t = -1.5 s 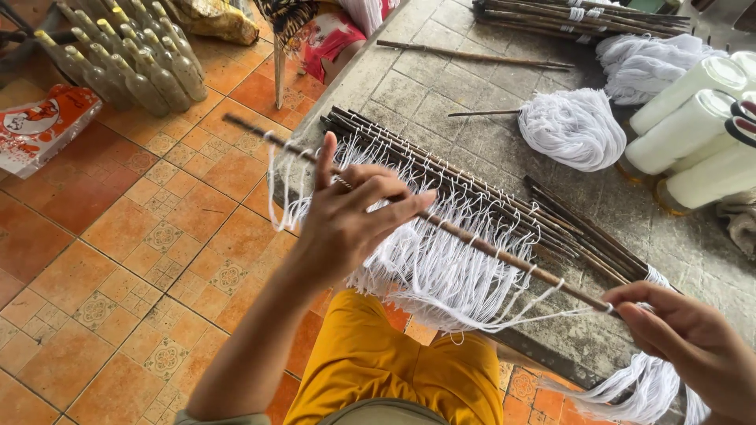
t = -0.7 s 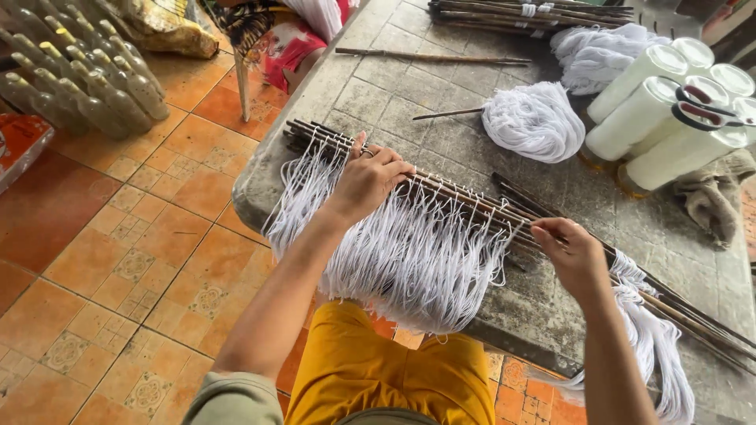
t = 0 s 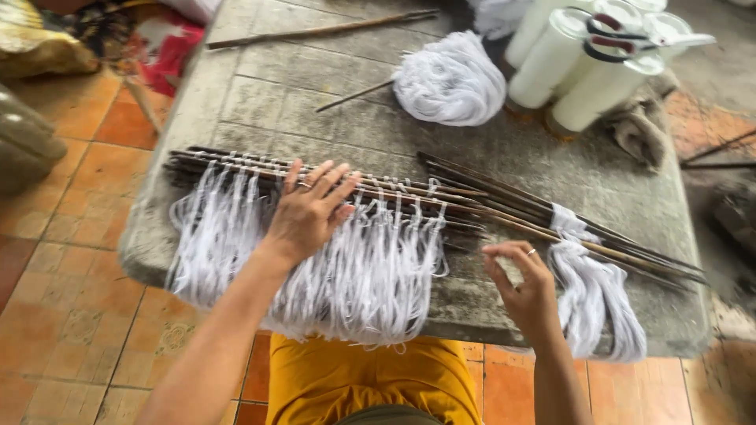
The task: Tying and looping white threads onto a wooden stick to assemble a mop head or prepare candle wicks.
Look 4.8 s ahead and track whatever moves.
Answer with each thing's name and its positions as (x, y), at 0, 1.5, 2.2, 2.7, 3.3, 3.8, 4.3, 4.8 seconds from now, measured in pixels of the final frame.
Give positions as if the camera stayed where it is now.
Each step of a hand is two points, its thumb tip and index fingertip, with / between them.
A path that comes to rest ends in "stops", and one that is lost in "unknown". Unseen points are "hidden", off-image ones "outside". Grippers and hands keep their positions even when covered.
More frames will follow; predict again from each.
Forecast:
wooden stick with spaced white threads: (348, 184) (322, 178) (322, 178) hidden hidden hidden hidden hidden
light brown stick with white thread loops: (555, 238) (625, 248) (625, 261) (526, 262) (172, 257) (191, 214) (221, 211) (221, 214)
left hand: (355, 208)/(358, 178) (577, 241)/(590, 234) (572, 267)/(582, 259) (487, 236)/(513, 245) (396, 309)/(412, 343) (356, 319)/(354, 278) (390, 297)/(394, 290) (296, 271)/(317, 267)
right hand: (487, 263)/(483, 254) (680, 293)/(683, 287) (672, 287)/(670, 285) (682, 357)/(670, 324) (368, 306)/(378, 279) (407, 285)/(408, 273) (424, 285)/(428, 274) (425, 290)/(429, 280)

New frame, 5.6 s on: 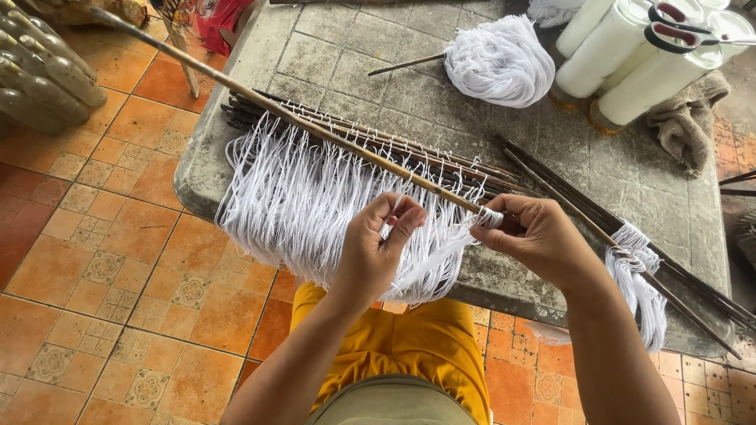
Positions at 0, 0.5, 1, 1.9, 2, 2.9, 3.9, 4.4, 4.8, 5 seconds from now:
light brown stick with white thread loops: (310, 126) (330, 143) (365, 155) (362, 168) (363, 172) (385, 168) (405, 173) (416, 186) stops
left hand: (421, 216)/(421, 223) (395, 196)/(406, 203) (367, 197)/(353, 188) (392, 201)/(375, 191) (392, 198)/(389, 186) (364, 189)/(376, 186) (325, 181)/(329, 173) (230, 162)/(244, 180) (255, 161)/(247, 143) (248, 161)/(242, 136)
right hand: (478, 239)/(480, 230) (488, 243)/(488, 234) (502, 245)/(504, 240) (507, 252)/(505, 244) (506, 253)/(503, 243) (518, 246)/(517, 243) (527, 248)/(521, 242) (541, 253)/(539, 249) (549, 253)/(547, 247) (548, 252)/(548, 249)

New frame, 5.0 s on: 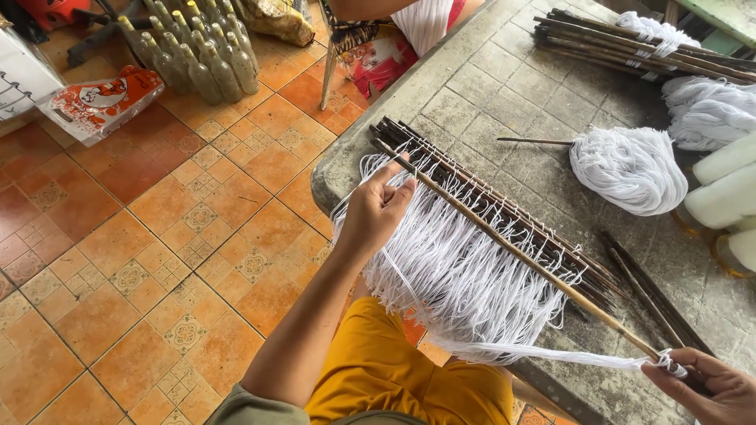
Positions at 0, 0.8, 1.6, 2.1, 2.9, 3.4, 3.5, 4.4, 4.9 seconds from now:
light brown stick with white thread loops: (522, 259) (471, 182) (506, 227) (512, 221) (517, 222) (513, 231) (513, 231) (540, 238) (534, 232)
left hand: (413, 183)/(405, 162) (595, 328)/(598, 313) (400, 166)/(416, 168) (396, 168)/(400, 161) (413, 175)/(411, 159) (450, 210)/(417, 152) (444, 201)/(406, 146) (415, 182)/(418, 164) (387, 178)/(387, 177)
right hand: (648, 372)/(647, 369) (601, 323)/(591, 317) (625, 344)/(620, 336) (634, 347)/(630, 339) (641, 341)/(642, 335) (635, 348)/(632, 342) (637, 350)/(636, 345) (663, 364)/(659, 358) (653, 352)/(649, 348)

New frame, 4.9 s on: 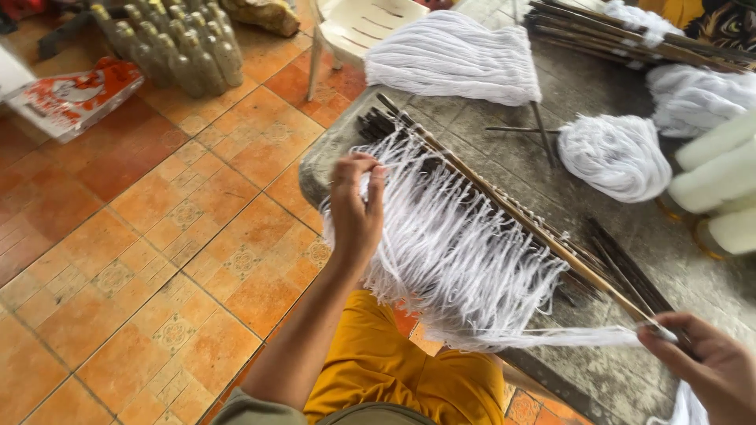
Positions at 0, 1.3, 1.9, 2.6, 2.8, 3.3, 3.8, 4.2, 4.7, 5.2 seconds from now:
light brown stick with white thread loops: (526, 222) (467, 161) (466, 153) (480, 200) (478, 203) (463, 173) (482, 200) (492, 208) (481, 194) (470, 167)
left hand: (379, 170)/(379, 169) (568, 295)/(568, 285) (554, 287)/(553, 287) (401, 163)/(406, 165) (390, 169)/(391, 165) (515, 258)/(523, 270) (409, 170)/(421, 162) (371, 149)/(363, 115) (450, 211)/(458, 209) (570, 290)/(567, 289)
right hand: (643, 337)/(639, 333) (584, 294)/(584, 286) (567, 289)/(564, 274) (587, 312)/(586, 314) (586, 310)/(580, 310) (588, 305)/(582, 303) (602, 314)/(592, 314) (611, 320)/(600, 317) (600, 319)/(599, 288) (593, 298)/(593, 289)

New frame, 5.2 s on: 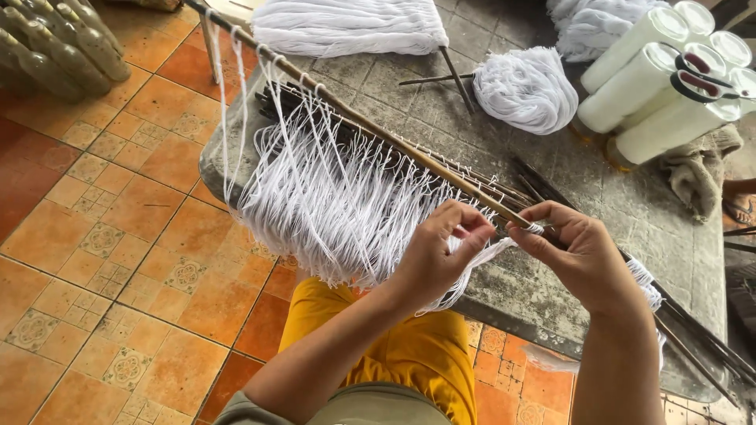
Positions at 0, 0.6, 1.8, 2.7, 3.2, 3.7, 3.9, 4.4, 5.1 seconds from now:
light brown stick with white thread loops: (372, 128) (379, 137) (345, 149) (383, 139) (368, 153) (394, 144) (384, 150) (386, 127) (372, 133)
left hand: (489, 237)/(488, 235) (400, 184)/(413, 193) (431, 213)/(441, 211) (393, 193)/(404, 193) (427, 216)/(386, 153) (400, 208)/(365, 157) (362, 191)/(364, 160) (410, 220)/(408, 210) (456, 228)/(455, 225)
right hand: (513, 238)/(513, 229) (517, 245)/(517, 244) (487, 247)/(488, 242) (502, 238)/(502, 240) (494, 238)/(497, 245) (519, 238)/(522, 237) (520, 247)/(525, 231) (523, 238)/(525, 232) (513, 242)/(514, 235)

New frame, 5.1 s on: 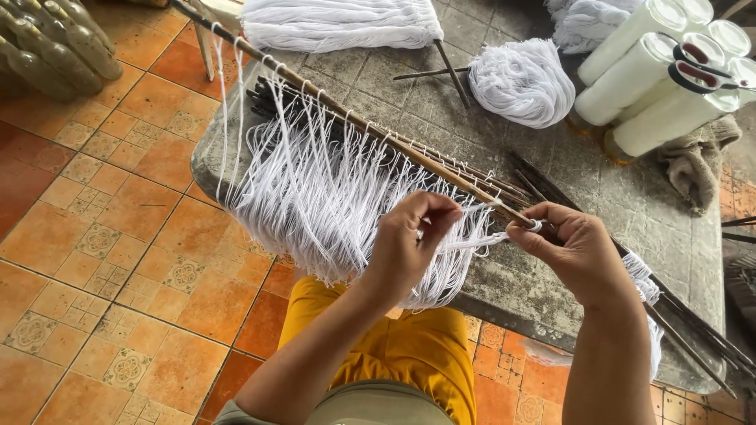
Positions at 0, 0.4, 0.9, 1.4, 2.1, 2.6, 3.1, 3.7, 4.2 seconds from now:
light brown stick with white thread loops: (366, 126) (380, 126) (383, 125) (387, 124) (363, 142) (376, 127) (373, 119) (366, 122) (376, 123)
left hand: (453, 222)/(452, 219) (426, 209)/(429, 201) (431, 206)/(442, 200) (422, 223)/(428, 224) (411, 195)/(402, 178) (430, 222)/(443, 206) (393, 190)/(383, 167) (492, 245)/(488, 241) (432, 207)/(429, 204)
right hand: (511, 236)/(512, 228) (513, 235)/(513, 228) (510, 234)/(511, 229) (510, 231)/(513, 226) (508, 240)/(510, 232) (515, 235)/(519, 217) (519, 230)/(527, 227) (508, 241)/(504, 231) (514, 237)/(520, 241)

